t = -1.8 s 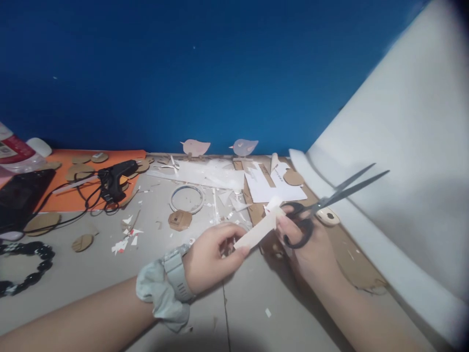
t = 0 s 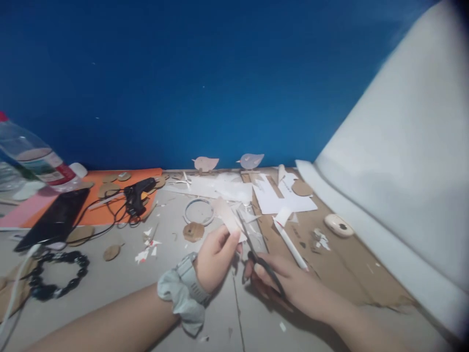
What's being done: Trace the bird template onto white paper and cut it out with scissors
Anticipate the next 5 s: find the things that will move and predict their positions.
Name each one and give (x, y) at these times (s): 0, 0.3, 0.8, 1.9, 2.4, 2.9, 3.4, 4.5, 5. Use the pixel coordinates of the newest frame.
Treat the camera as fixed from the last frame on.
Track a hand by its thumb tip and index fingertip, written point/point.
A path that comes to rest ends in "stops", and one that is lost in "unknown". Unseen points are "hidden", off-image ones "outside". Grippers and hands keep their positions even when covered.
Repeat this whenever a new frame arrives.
black-handled scissors: (251, 248) (254, 248) (253, 247) (252, 246) (253, 248) (256, 249) (256, 252) (286, 234) (267, 235)
white paper strip: (229, 219) (231, 219) (231, 218) (234, 223) (238, 227) (237, 227) (240, 231) (239, 233) (244, 245)
left hand: (240, 230)/(240, 246) (240, 230)/(241, 247) (240, 230)/(240, 249) (236, 227)/(237, 246) (239, 229)/(242, 245) (240, 230)/(242, 246) (243, 233)/(246, 255) (233, 224)/(236, 244) (234, 225)/(237, 236)
right hand: (254, 262)/(256, 282) (254, 264)/(253, 283) (252, 263)/(255, 284) (249, 263)/(258, 283) (248, 261)/(259, 282) (254, 260)/(253, 276) (253, 263)/(253, 278) (259, 250)/(267, 256) (260, 248)/(264, 267)

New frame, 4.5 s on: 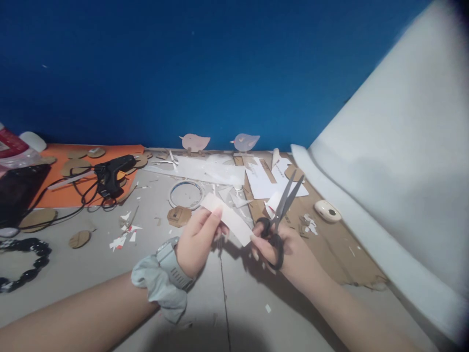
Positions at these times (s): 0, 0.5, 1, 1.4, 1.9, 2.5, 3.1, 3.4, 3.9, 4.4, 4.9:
black-handled scissors: (277, 219) (258, 220) (246, 239) (246, 240) (245, 237) (253, 221) (265, 223) (250, 235) (249, 238) (247, 235) (253, 221)
white paper strip: (227, 218) (232, 231) (239, 249) (239, 249) (237, 247) (237, 244) (241, 234) (240, 237) (239, 237) (238, 234) (237, 231)
left hand: (220, 208)/(223, 230) (222, 209)/(224, 221) (229, 218)/(231, 234) (228, 219)/(232, 234) (228, 216)/(232, 234) (227, 214)/(233, 229) (234, 219)/(233, 238) (233, 220)/(234, 236) (235, 220)/(236, 238) (233, 218)/(234, 236) (231, 215)/(231, 233)
right hand: (248, 236)/(255, 242) (250, 234)/(252, 253) (243, 257)/(258, 272) (243, 254)/(255, 272) (240, 256)/(260, 271) (249, 230)/(248, 252) (247, 239)/(254, 249) (249, 246)/(253, 267) (246, 250)/(256, 270) (244, 246)/(256, 267) (247, 234)/(253, 257)

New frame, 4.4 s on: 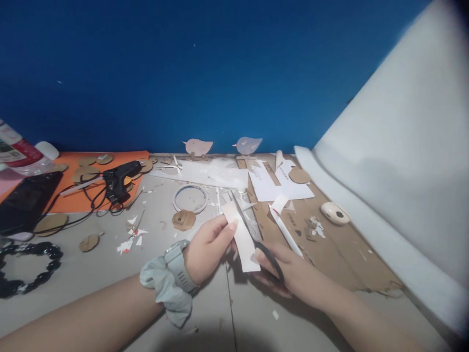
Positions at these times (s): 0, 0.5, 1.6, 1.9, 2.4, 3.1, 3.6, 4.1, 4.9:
black-handled scissors: (252, 239) (257, 224) (309, 208) (307, 213) (278, 224) (294, 212) (282, 215) (251, 237) (252, 234)
white paper strip: (243, 238) (241, 234) (247, 225) (249, 224) (230, 233) (245, 222) (237, 250) (227, 244) (226, 243)
left hand: (237, 221)/(239, 239) (235, 219)/(236, 236) (248, 233)/(242, 238) (254, 241)/(241, 232) (247, 231)/(249, 245) (237, 227)/(239, 207) (248, 231)/(247, 237) (239, 221)/(241, 230) (239, 222)/(243, 231)
right hand: (249, 249)/(262, 271) (252, 237)/(258, 261) (275, 221)/(280, 227) (275, 222)/(282, 228) (256, 241)/(259, 241) (267, 226)/(272, 228) (269, 233)/(263, 240) (251, 251)/(249, 267) (252, 252)/(255, 267)

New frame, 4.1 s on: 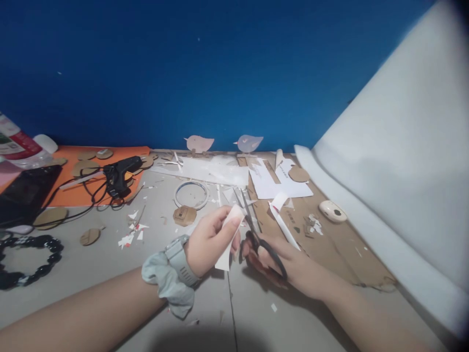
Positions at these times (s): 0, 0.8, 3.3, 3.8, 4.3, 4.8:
white paper strip: (229, 238) (228, 237) (229, 237) (223, 235) (218, 235) (213, 236)
left hand: (241, 215)/(242, 225) (241, 216)/(244, 226) (245, 213)/(239, 234) (244, 215)/(234, 231) (241, 215)/(229, 234) (238, 219)/(226, 235)
right hand: (253, 245)/(250, 260) (253, 246)/(256, 261) (254, 242)/(255, 261) (254, 242)/(260, 261) (254, 246)/(258, 262) (252, 247)/(256, 260)

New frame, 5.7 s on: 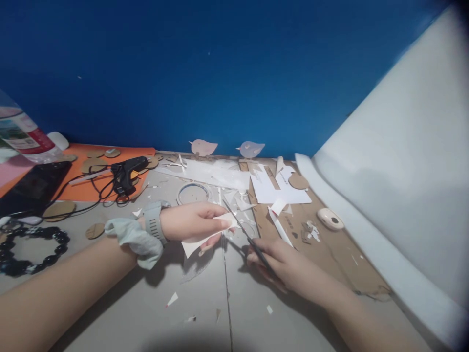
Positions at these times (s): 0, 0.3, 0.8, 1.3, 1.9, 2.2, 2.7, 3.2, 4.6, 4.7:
black-handled scissors: (249, 240) (259, 226) (261, 224) (257, 231) (253, 240) (253, 239) (273, 219) (278, 218) (257, 243) (254, 243)
white paper strip: (209, 234) (220, 234) (233, 248) (226, 235) (224, 234) (224, 234) (227, 240) (231, 246) (235, 263) (236, 263)
left hand: (237, 222)/(217, 240) (244, 215)/(234, 230) (250, 229)/(247, 245) (242, 225)/(235, 241) (242, 226)/(235, 242) (242, 225)/(234, 241) (246, 230)/(244, 242) (250, 234)/(249, 242) (247, 236)/(248, 251) (243, 227)/(247, 246)
right hand: (249, 250)/(256, 270) (252, 235)/(248, 249) (256, 237)/(256, 251) unknown

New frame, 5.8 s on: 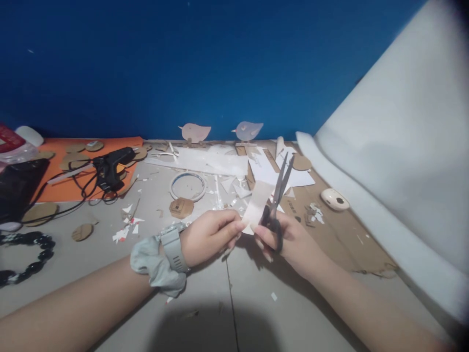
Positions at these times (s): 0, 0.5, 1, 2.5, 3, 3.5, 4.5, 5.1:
black-handled scissors: (274, 206) (269, 207) (255, 216) (247, 227) (246, 225) stops
white paper strip: (257, 205) (255, 197) (226, 172) (249, 182) stops
left hand: (245, 220)/(234, 243) (238, 213)/(235, 234) (212, 191)/(216, 212) (231, 201)/(225, 221) (231, 200)/(225, 219) stops
right hand: (250, 230)/(261, 233) (251, 227)/(253, 233) (266, 227)/(247, 245) (247, 245)/(250, 259) (248, 244)/(254, 259) (248, 240)/(253, 257) (245, 239)/(258, 254) (245, 236)/(258, 254)

